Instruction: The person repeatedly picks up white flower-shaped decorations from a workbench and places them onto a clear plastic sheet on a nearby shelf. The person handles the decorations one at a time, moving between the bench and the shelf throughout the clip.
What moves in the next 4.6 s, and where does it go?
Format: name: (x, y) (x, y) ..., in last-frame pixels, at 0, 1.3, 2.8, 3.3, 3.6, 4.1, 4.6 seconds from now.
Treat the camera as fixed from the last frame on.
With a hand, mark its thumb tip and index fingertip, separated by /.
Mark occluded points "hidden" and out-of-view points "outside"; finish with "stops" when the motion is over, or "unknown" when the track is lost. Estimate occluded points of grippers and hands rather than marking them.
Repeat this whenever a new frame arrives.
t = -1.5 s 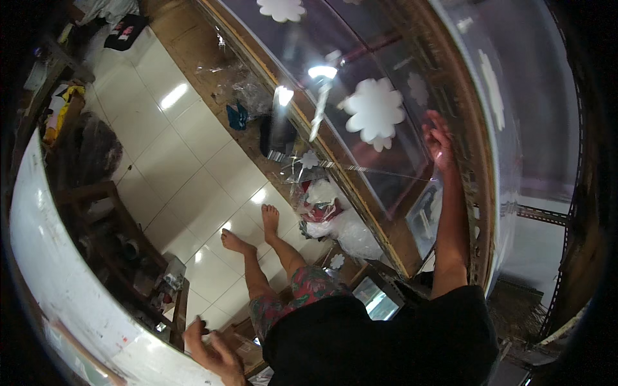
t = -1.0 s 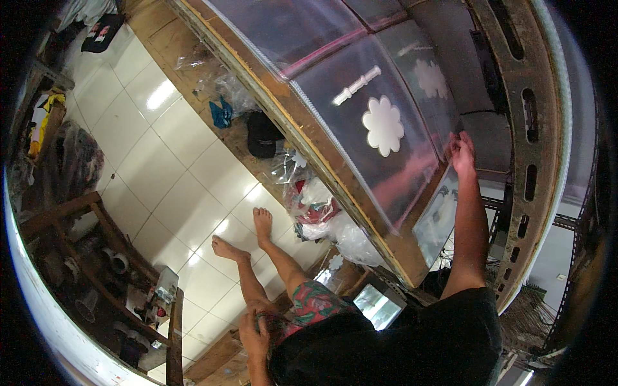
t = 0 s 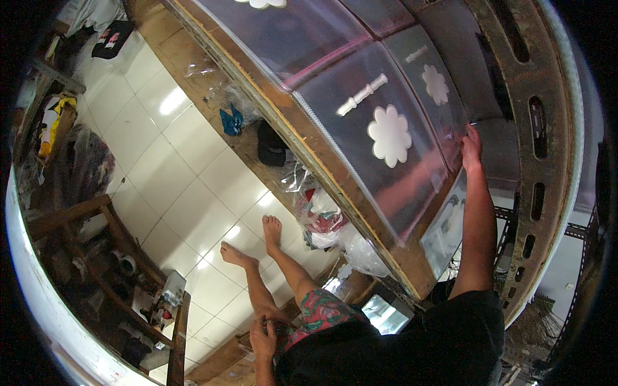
clear plastic sheet with white flower print: hidden hidden hidden hidden hidden outside (287, 159)
right hand: (468, 138)/(472, 124) (198, 272)/(186, 263) (258, 228)/(255, 221) (264, 238)/(261, 232) (189, 314)/(179, 295) (147, 331)/(127, 317) (409, 167)/(412, 127)

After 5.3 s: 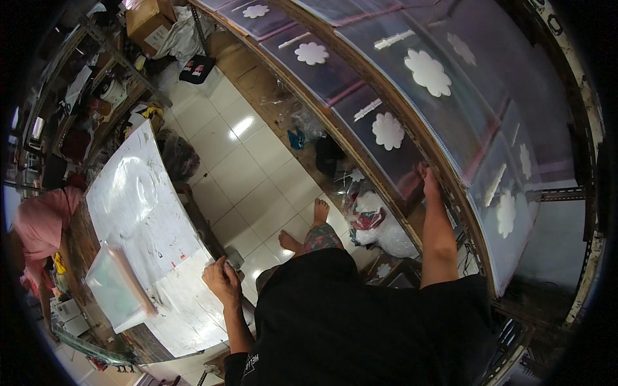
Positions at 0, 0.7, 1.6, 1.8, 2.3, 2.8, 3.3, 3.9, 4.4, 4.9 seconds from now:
clear plastic sheet with white flower print: hidden hidden hidden hidden hidden hidden hidden (91, 354) (91, 354) (105, 313)
left hand: (225, 264)/(223, 257) (224, 265)/(223, 259) (228, 263)/(226, 258) (231, 261)/(227, 255) (207, 300)/(194, 300) (205, 302)/(190, 302) (167, 276)/(143, 283) (153, 270)/(134, 282) (180, 283)/(163, 284) (142, 299)/(123, 301)
right hand: (426, 168)/(428, 162) (432, 166)/(437, 162) (386, 170)/(386, 160) (322, 190)/(318, 185) (312, 210)/(310, 207) (299, 215)/(297, 211) (301, 205)/(300, 201) (310, 214)/(311, 209) (303, 211)/(301, 207) (314, 212)/(314, 210)

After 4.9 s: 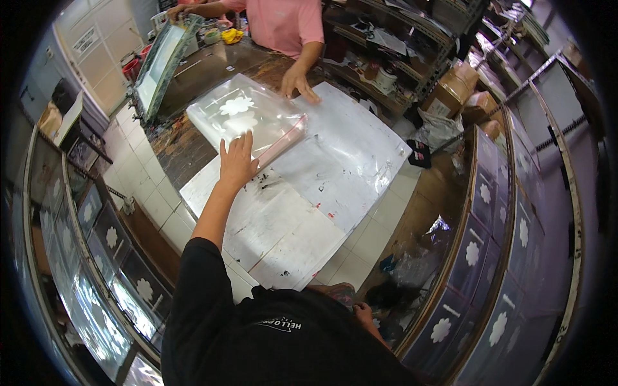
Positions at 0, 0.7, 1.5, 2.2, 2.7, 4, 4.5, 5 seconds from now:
clear plastic sheet with white flower print: (241, 111) (378, 230) outside outside outside outside stops
left hand: (255, 159)/(251, 136) (346, 283)/(360, 275) (311, 257)/(321, 246) (317, 264)/(320, 247) (317, 263)/(323, 244) (331, 279)/(334, 268) (254, 229)/(255, 213) (248, 225)/(250, 209)
right hand: (354, 305)/(354, 304) (373, 271)/(371, 259) outside outside outside (346, 334)/(345, 330) (333, 305)/(335, 301) (331, 299)/(332, 294)

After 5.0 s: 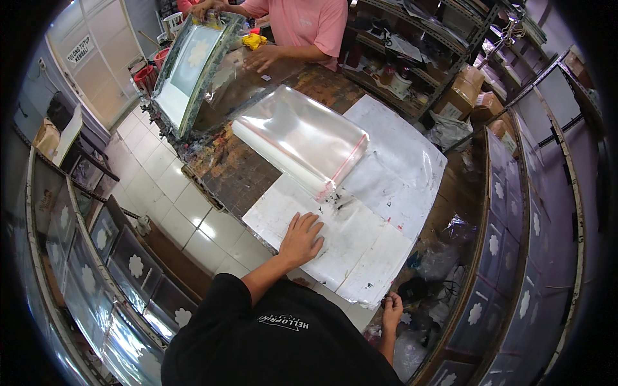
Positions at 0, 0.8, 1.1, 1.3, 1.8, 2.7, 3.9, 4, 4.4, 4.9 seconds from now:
clear plastic sheet with white flower print: (230, 75) (306, 141) (338, 180) (374, 226) (413, 328) hidden hidden hidden hidden hidden
left hand: (321, 240)/(322, 223) (325, 199)/(334, 178) (347, 235)/(356, 223) (368, 280)/(381, 270) (387, 355)/(417, 348) (373, 344)/(379, 343) (362, 346)/(366, 344) (361, 344)/(366, 343) (360, 348)/(366, 347) (337, 313)/(345, 310)
right hand: (388, 298)/(388, 293) (378, 306)/(378, 301) (392, 311)/(394, 305) (403, 302)/(408, 287) (434, 334)/(437, 322) unknown

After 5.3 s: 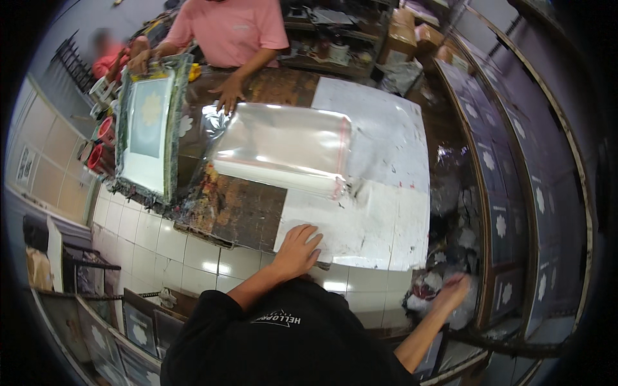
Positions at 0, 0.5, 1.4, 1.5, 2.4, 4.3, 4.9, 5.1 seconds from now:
clear plastic sheet with white flower print: (198, 130) (198, 130) (339, 220) (353, 233) hidden hidden hidden hidden
left hand: (319, 253)/(322, 236) (301, 245)/(300, 221) (352, 273)/(367, 259) (360, 285)/(377, 271) (395, 310)/(406, 307) (366, 322)/(376, 321) (289, 267)/(301, 260) (269, 255)/(279, 242)
right hand: (463, 278)/(461, 277) (357, 313)/(356, 312) (394, 277)/(392, 260) (386, 261)/(384, 249) unknown

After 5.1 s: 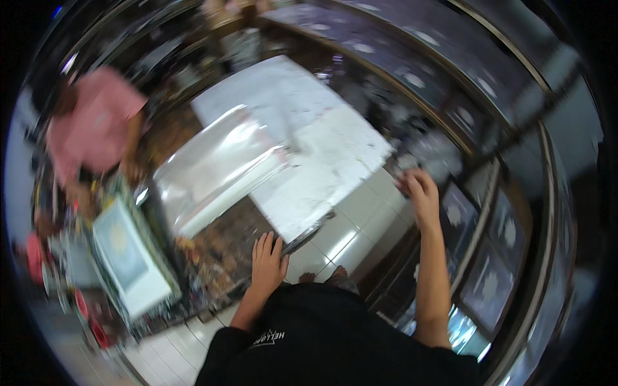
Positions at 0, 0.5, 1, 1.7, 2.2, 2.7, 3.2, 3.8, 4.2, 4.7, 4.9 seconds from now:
clear plastic sheet with white flower print: hidden (126, 234) (126, 234) (231, 202) (339, 243) (575, 252) (545, 302) (539, 303) (539, 303) (560, 304) (560, 304)
left hand: (286, 257)/(281, 239) (285, 261)/(277, 239) (269, 253)/(255, 234) (277, 216)/(280, 205) (358, 258)/(376, 245) (389, 265)/(403, 253) (357, 266)/(360, 262) (323, 271)/(322, 269) (330, 269)/(329, 266) (341, 276)/(343, 273) (338, 277)/(341, 272)
right hand: (408, 180)/(403, 178) (373, 273)/(373, 274) (363, 256)/(364, 257) (369, 253)/(367, 249) (362, 205)/(353, 200) (577, 210)/(572, 198) (559, 331)/(560, 325) (552, 334)/(553, 329) (556, 330)/(554, 328) (584, 269)/(585, 268) (566, 221)/(564, 211)

